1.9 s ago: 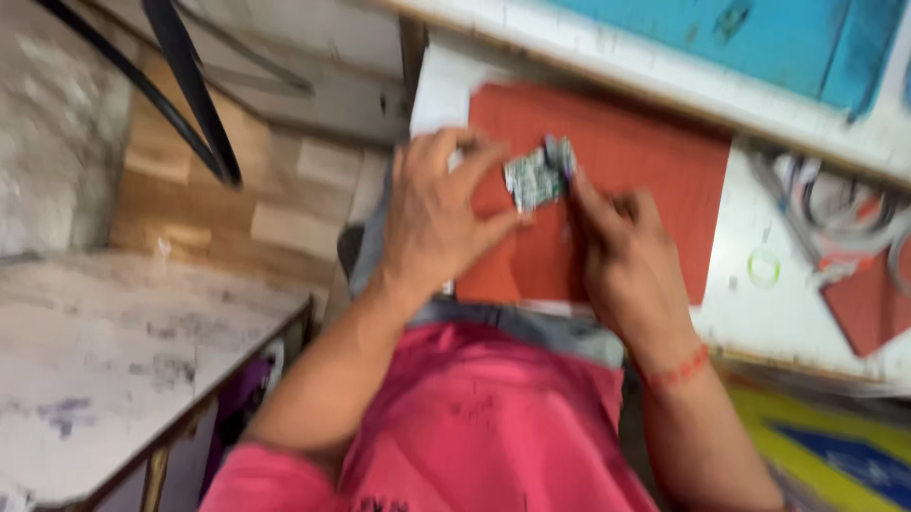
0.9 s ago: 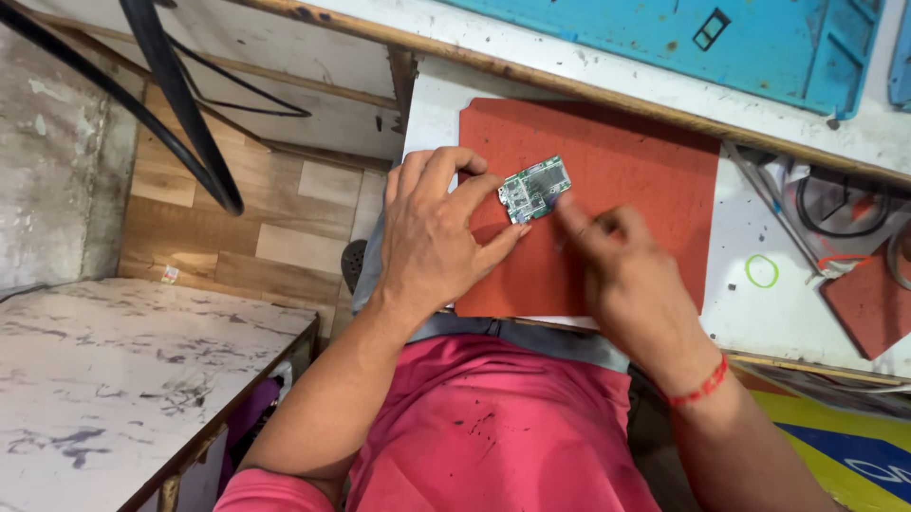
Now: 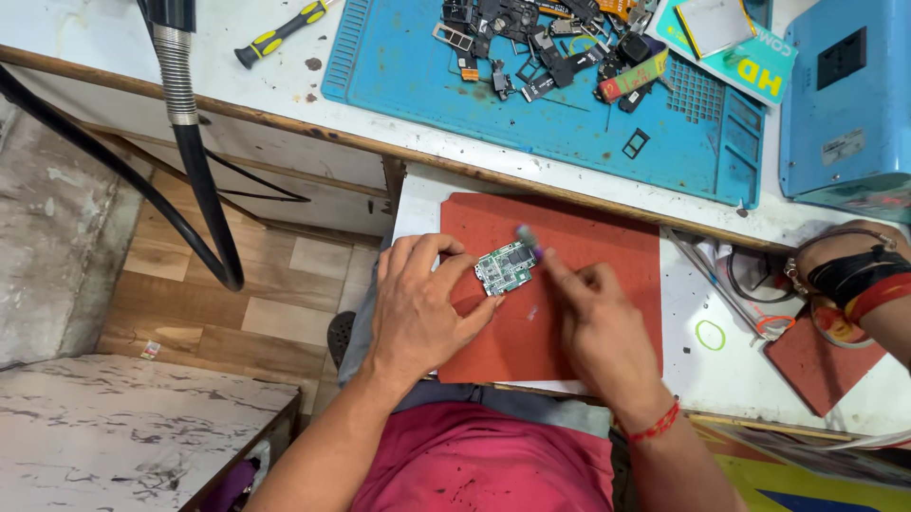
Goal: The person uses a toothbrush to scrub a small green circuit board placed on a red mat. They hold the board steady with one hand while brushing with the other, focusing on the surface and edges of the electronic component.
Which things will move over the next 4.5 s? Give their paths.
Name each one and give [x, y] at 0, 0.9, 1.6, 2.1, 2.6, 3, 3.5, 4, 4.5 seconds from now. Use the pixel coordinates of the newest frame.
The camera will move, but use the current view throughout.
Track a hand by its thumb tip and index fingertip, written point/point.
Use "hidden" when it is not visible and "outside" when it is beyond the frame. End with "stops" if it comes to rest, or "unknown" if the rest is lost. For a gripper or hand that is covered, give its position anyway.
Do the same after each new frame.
purple and teal toothbrush: [537, 252] [536, 253] [520, 278] [501, 288] [512, 280] [533, 260] [526, 273] [503, 286] [498, 291]
right hand: [571, 300]/[548, 252] [568, 298]/[544, 251] [560, 322]/[523, 275] [547, 331]/[506, 288] [557, 326]/[518, 281] [563, 301]/[541, 261] [555, 313]/[530, 270] [549, 332]/[513, 287] [543, 337]/[504, 297]

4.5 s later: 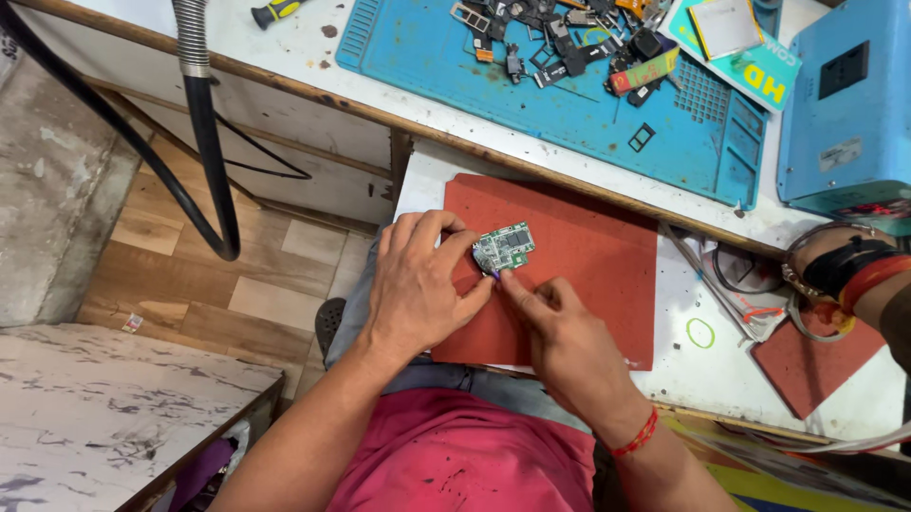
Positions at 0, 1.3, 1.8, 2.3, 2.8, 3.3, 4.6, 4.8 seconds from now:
purple and teal toothbrush: [497, 272] [514, 261] [500, 264] [507, 252] [521, 255] [513, 256] [517, 252] [494, 268]
right hand: [538, 321]/[503, 278] [557, 311]/[521, 262] [546, 313]/[509, 266] [554, 290]/[514, 251] [564, 306]/[529, 258] [549, 304]/[518, 261] [555, 296]/[525, 252] [544, 306]/[510, 262]

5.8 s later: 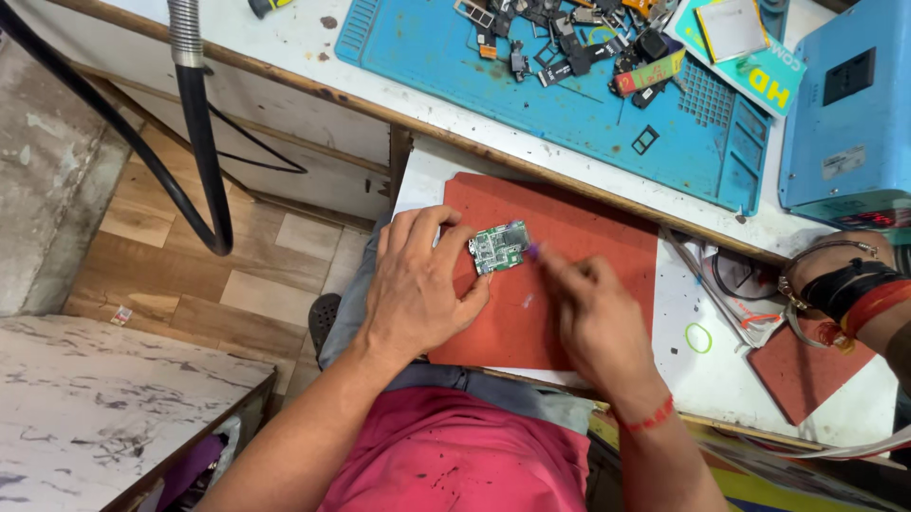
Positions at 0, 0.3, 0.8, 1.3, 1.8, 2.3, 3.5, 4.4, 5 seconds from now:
purple and teal toothbrush: [532, 250] [536, 235] [505, 265] [492, 265] [505, 269] [527, 243] [483, 265] [509, 261] [505, 239]
right hand: [564, 289]/[541, 246] [567, 282]/[546, 234] [542, 307]/[510, 266] [542, 311]/[500, 264] [548, 315]/[512, 266] [554, 292]/[536, 242] [527, 316]/[490, 267] [560, 301]/[524, 260] [541, 287]/[512, 240]

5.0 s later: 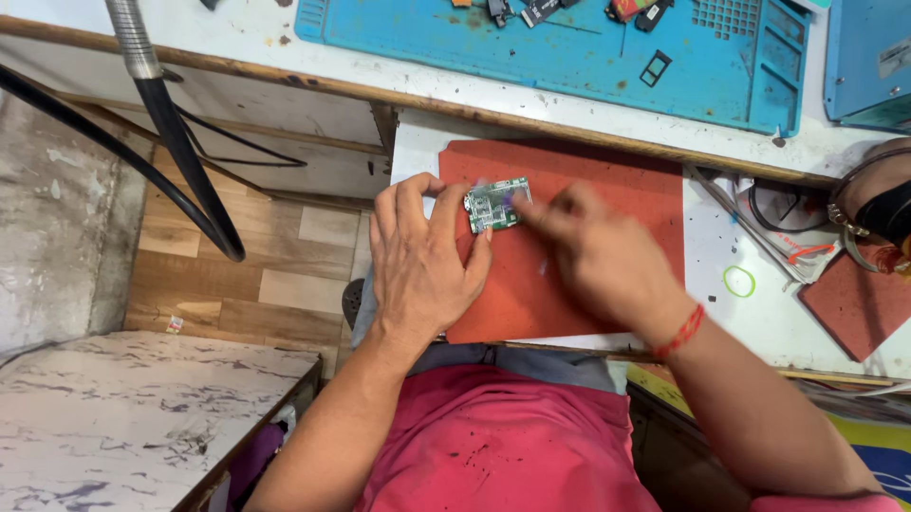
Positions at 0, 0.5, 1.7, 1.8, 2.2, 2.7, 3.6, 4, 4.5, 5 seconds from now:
small green circuit board: [497, 205] [497, 205] [498, 206] [500, 204] [498, 202] [495, 200] [476, 187] stops
purple and teal toothbrush: [508, 201] [522, 199] [564, 238] [490, 253] [659, 201] [511, 204] [491, 192] [498, 178] [504, 214] [510, 219]
left hand: [486, 235]/[465, 186] [498, 240]/[462, 202] [493, 246]/[463, 204] [484, 254]/[462, 205] [490, 241]/[463, 203] [489, 239]/[464, 191] [618, 458]/[641, 394] [361, 175]/[350, 109] [462, 323]/[468, 268] [516, 394]/[525, 354]
right hand: [555, 245]/[515, 200] [561, 250]/[534, 200] [577, 279]/[561, 256] [546, 295]/[506, 253] [685, 200]/[670, 147] [543, 254]/[523, 210] [537, 250]/[506, 203] [541, 233]/[514, 183] [549, 253]/[515, 212] [551, 254]/[518, 217]

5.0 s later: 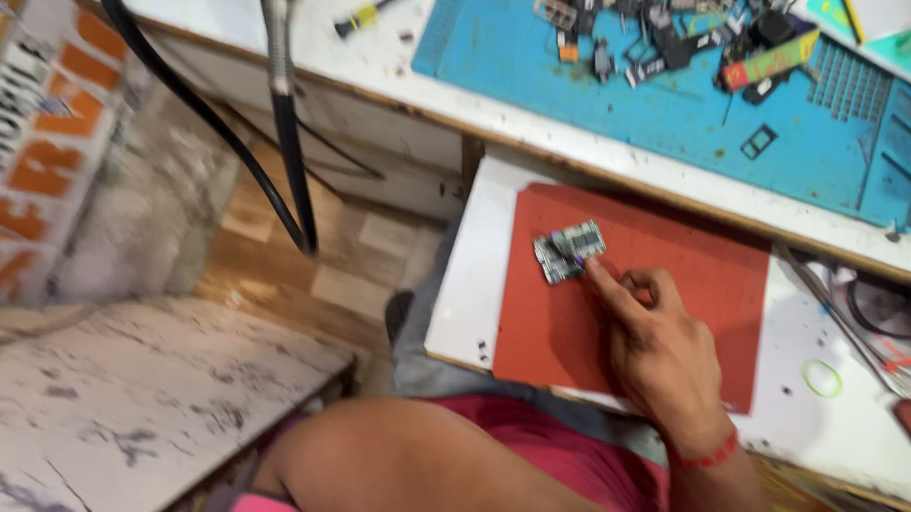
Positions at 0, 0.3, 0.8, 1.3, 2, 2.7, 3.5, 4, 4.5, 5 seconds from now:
purple and teal toothbrush: [579, 262] [564, 256] [563, 263] [569, 261] [604, 244] [563, 248] [605, 235] [601, 246] [587, 235] [574, 238]
left hand: [572, 460]/[589, 420] [624, 499]/[638, 462] [652, 494]/[672, 468] [559, 279]/[539, 226] [552, 281]/[534, 233] [548, 285]/[531, 224] [554, 287]/[539, 239] [552, 286]/[533, 241] [551, 285]/[532, 237] [552, 292]/[535, 238]
right hand: [615, 305]/[589, 262] [607, 309]/[576, 260] [611, 310]/[576, 264] [621, 318]/[590, 264] [639, 307]/[606, 254] [610, 310]/[572, 258] [630, 306]/[607, 250] [623, 313]/[600, 259] [619, 297]/[586, 258] [638, 273]/[581, 241]

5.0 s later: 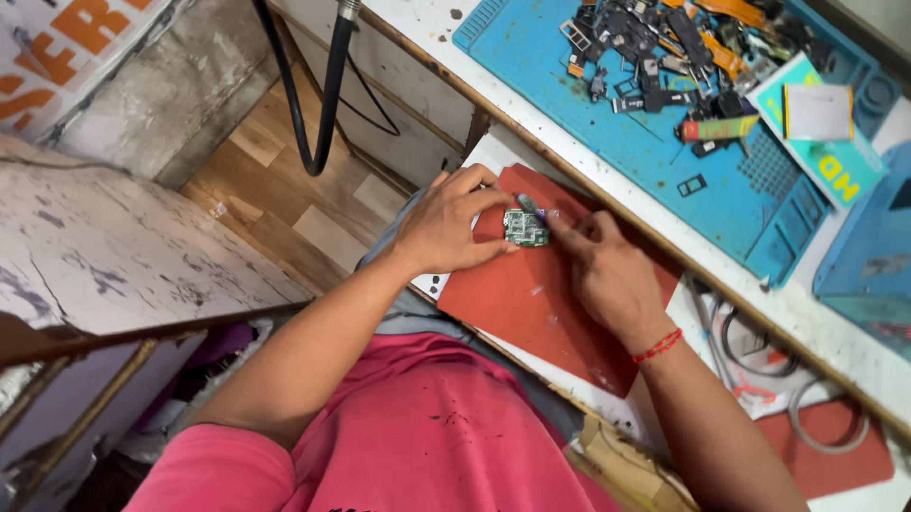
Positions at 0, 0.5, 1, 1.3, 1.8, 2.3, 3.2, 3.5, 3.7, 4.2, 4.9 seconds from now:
small green circuit board: [527, 228] [542, 212] [541, 212] [548, 191] [538, 208] stops
purple and teal toothbrush: [541, 215] [558, 222] [539, 235] [543, 204] [538, 218] [540, 218] [529, 233] [543, 221] [537, 233] [525, 237] [520, 241]
left hand: [511, 251]/[510, 202] [517, 236]/[515, 192] [515, 235]/[516, 194] [519, 234]/[521, 189] [506, 270]/[513, 230] [509, 246]/[511, 209] [518, 236]/[509, 194] stops
right hand: [582, 257]/[545, 219] [600, 268]/[567, 223] [586, 281]/[555, 230] [579, 270]/[553, 221] [557, 267]/[547, 220] [563, 272]/[545, 222] [566, 287]/[539, 232] [566, 276]/[544, 224] [569, 283]/[549, 226] [559, 287]/[543, 230] [551, 287]/[536, 235]

